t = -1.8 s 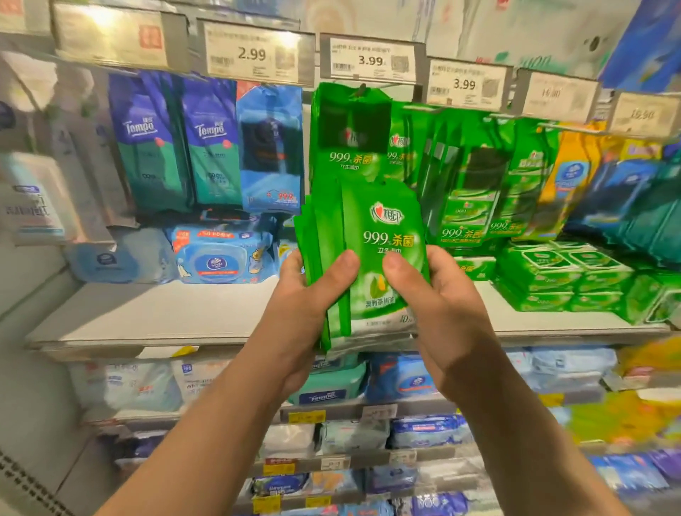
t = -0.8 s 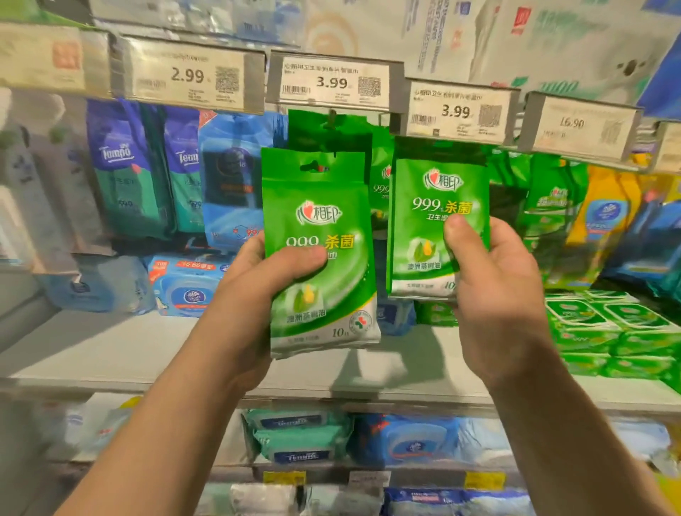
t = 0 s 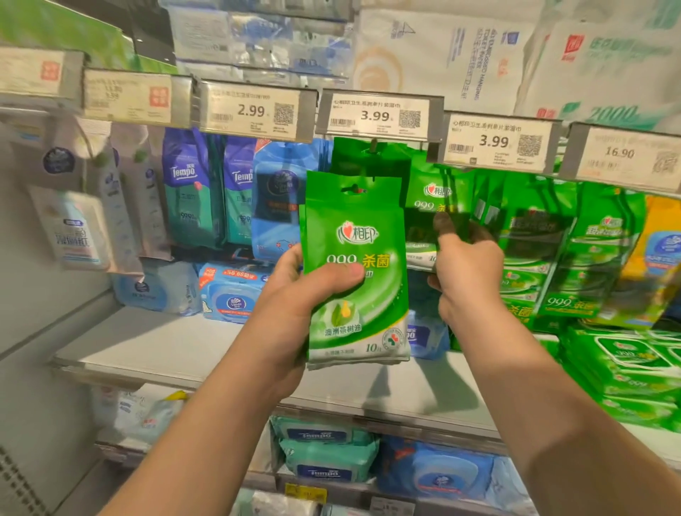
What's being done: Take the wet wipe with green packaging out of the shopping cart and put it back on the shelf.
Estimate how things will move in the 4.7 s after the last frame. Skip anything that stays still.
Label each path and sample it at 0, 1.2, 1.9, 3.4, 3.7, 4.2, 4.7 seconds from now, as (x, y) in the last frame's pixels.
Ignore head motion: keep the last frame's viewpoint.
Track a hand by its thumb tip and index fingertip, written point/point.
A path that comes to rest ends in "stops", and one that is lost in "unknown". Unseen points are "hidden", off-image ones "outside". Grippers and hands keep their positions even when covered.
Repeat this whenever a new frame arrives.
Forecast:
small green wet wipe pouch: (356, 268) (380, 286) (456, 253) (432, 217) (432, 220) (441, 224) (441, 224)
small green wet wipe pouch: hidden hidden (354, 278) (350, 274) (349, 279) (367, 292) (387, 292)
left hand: (365, 285)/(350, 249) (378, 276)/(363, 260) (362, 278)/(349, 247) (360, 271)/(342, 246) (360, 274)/(346, 250) (376, 289)/(359, 257) (400, 299)/(368, 258)
right hand: (440, 207)/(456, 215) (398, 303)/(392, 296) (470, 256)/(460, 256) (441, 217)/(439, 240) (436, 260)/(438, 268) (443, 288)/(429, 298) (384, 322)/(399, 279)

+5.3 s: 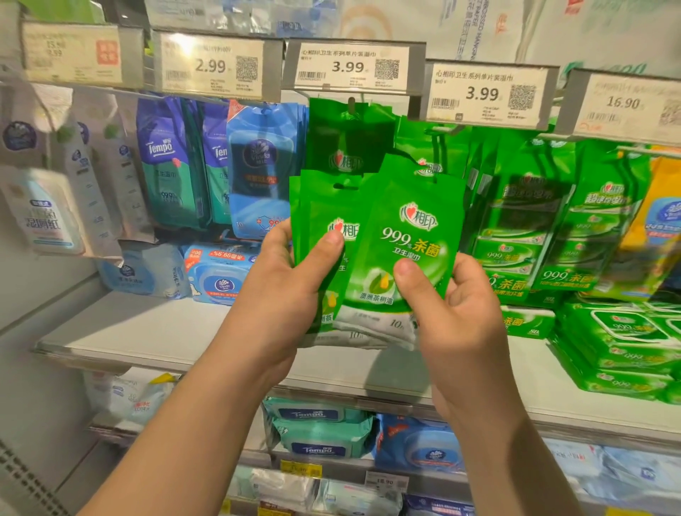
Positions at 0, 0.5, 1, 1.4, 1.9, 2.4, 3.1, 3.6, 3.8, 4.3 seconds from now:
small green wet wipe pouch: (402, 253) (449, 198) (445, 210) (430, 195) (431, 191) (431, 191) hidden hidden hidden hidden
small green wet wipe pouch: (332, 261) (341, 250) (338, 249) (341, 250) (339, 257) (370, 271) (461, 208) (435, 211) (433, 207) (440, 203)
small green wet wipe pouch: hidden (287, 204) (285, 202) (286, 201) (283, 207) (314, 233) (345, 242) (339, 243) (341, 245) (367, 248)
left hand: (338, 233)/(333, 220) (329, 222)/(321, 210) (327, 224)/(323, 212) (329, 225)/(325, 213) (332, 233)/(324, 217) (362, 248)/(344, 225) (336, 239)/(336, 205) (327, 238)/(322, 204) (330, 241)/(324, 210) (358, 246)/(355, 216)
right hand: (404, 267)/(408, 253) (461, 203)/(469, 192) (453, 217)/(456, 214) (432, 193)/(464, 202) (423, 254)/(416, 267) (363, 289)/(376, 269) (482, 193)/(466, 192) (449, 192)/(446, 207) (449, 192)/(469, 202) (448, 268)/(435, 270)

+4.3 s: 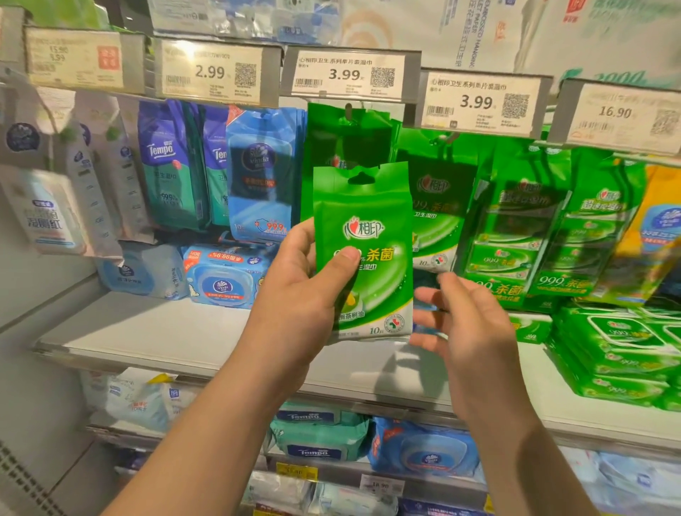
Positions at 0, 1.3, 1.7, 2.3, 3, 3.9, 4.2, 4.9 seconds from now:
small green wet wipe pouch: (364, 252) (431, 206) stops
left hand: (354, 250)/(352, 220) (401, 275)/(407, 286) (338, 386)/(294, 338) outside unknown
right hand: (444, 273)/(432, 275) (452, 267)/(442, 280) (359, 369)/(365, 343) outside unknown

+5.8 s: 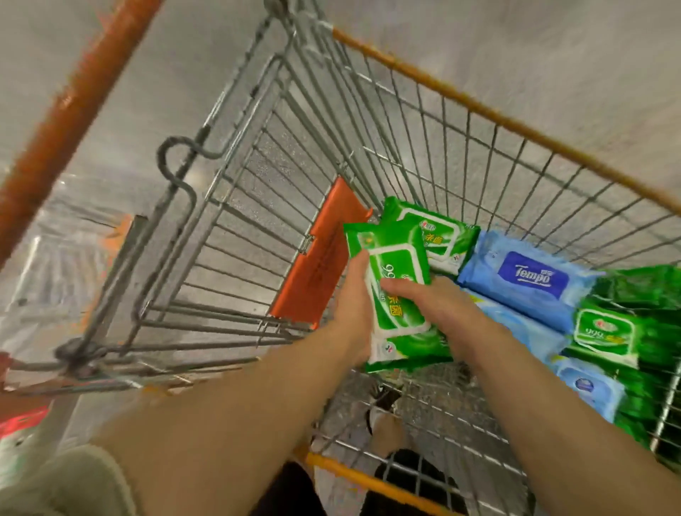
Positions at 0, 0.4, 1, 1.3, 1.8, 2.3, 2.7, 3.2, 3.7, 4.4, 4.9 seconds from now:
large green wet wipe pack with lid: (396, 293) (488, 244) hidden hidden hidden hidden hidden hidden hidden hidden hidden
left hand: (370, 252)/(407, 268) (436, 160)/(506, 202) unknown
right hand: (375, 285)/(384, 292) (436, 233)/(458, 253) unknown

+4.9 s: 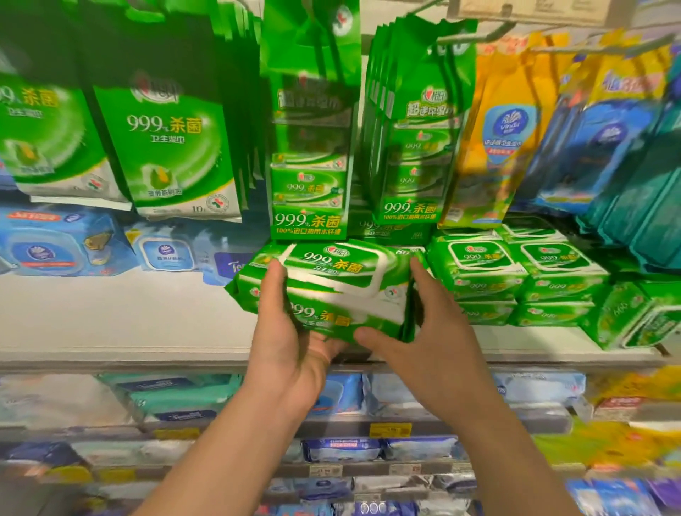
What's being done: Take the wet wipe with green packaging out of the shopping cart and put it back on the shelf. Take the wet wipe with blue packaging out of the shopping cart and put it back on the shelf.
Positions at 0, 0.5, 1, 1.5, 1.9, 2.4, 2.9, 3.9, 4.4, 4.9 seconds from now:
large green wet wipe pack with lid: (328, 287) (373, 269) (374, 268) (374, 264) (389, 267) (389, 267) hidden hidden hidden hidden
left hand: (285, 259)/(323, 257) (341, 269)/(317, 288) (354, 301)/(326, 244) (350, 287)/(324, 251) (267, 357)/(205, 298) outside unknown
right hand: (355, 330)/(410, 252) (425, 285)/(427, 246) (388, 296)/(399, 241) (383, 285)/(400, 233) (318, 337)/(338, 287) outside/(57, 436) unknown

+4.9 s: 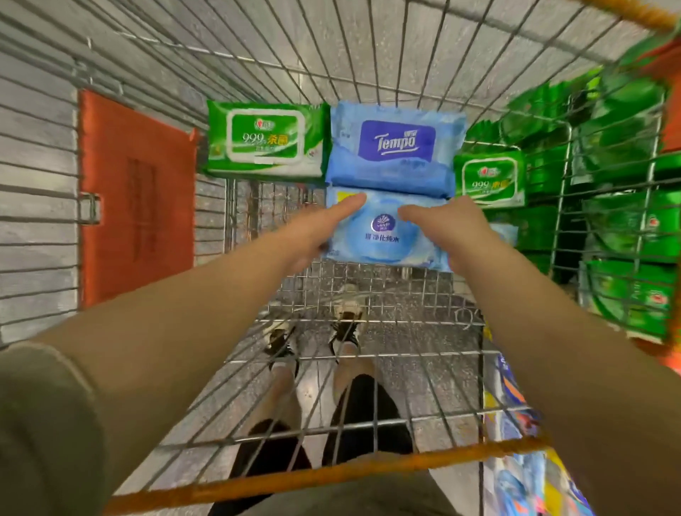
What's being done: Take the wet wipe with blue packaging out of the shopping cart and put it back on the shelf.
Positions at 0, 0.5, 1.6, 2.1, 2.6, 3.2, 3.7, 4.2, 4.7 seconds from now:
light blue Vinda wet wipe packs: (385, 228) (387, 228) (368, 248) (358, 244) (352, 249) (316, 186) hidden hidden hidden
left hand: (369, 199)/(362, 215) (372, 204)/(363, 215) (359, 233)/(346, 226) (348, 230)/(324, 216) (336, 238)/(338, 242) (229, 160)/(259, 125) unknown
right hand: (390, 210)/(412, 208) (369, 215)/(414, 199) (361, 245)/(398, 219) (352, 232)/(390, 224) (338, 233)/(374, 224) (240, 201)/(397, 99) unknown

